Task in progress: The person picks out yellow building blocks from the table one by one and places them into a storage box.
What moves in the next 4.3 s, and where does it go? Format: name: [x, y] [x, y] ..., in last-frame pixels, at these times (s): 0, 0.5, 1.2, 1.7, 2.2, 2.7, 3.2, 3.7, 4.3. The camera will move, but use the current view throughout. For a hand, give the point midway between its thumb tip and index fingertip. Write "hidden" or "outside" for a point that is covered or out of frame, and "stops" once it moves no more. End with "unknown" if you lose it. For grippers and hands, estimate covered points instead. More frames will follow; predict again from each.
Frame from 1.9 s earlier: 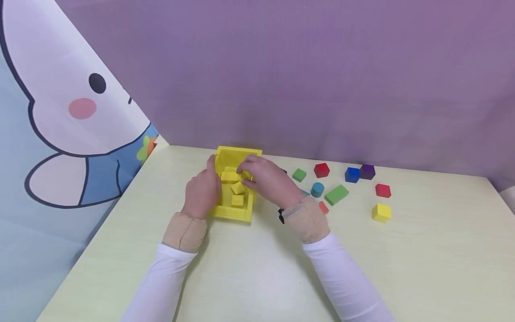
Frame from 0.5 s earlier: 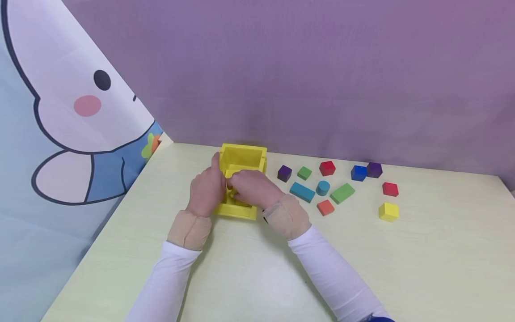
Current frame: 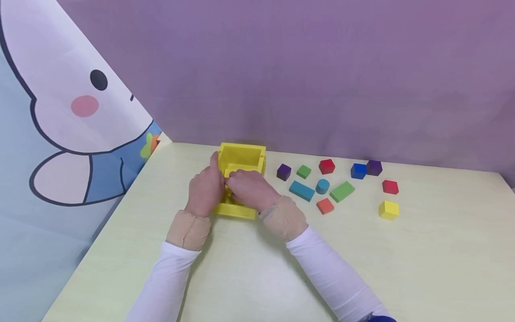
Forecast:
right hand: [229, 192] [228, 191] [233, 185] [250, 185] [273, 185] [297, 191] [326, 194] [360, 193] [374, 205]

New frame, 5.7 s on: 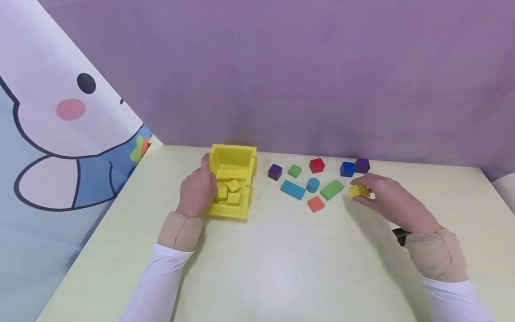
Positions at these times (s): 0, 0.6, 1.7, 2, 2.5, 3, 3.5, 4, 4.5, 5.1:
yellow cube block: [359, 191] [347, 186] [302, 175] [293, 174] [275, 175] [261, 175] [249, 177] [243, 174] [240, 174] [236, 176]
right hand: [352, 195] [339, 187] [295, 179] [284, 179] [267, 180] [252, 179] [242, 180] [234, 179] [231, 179] [230, 182]

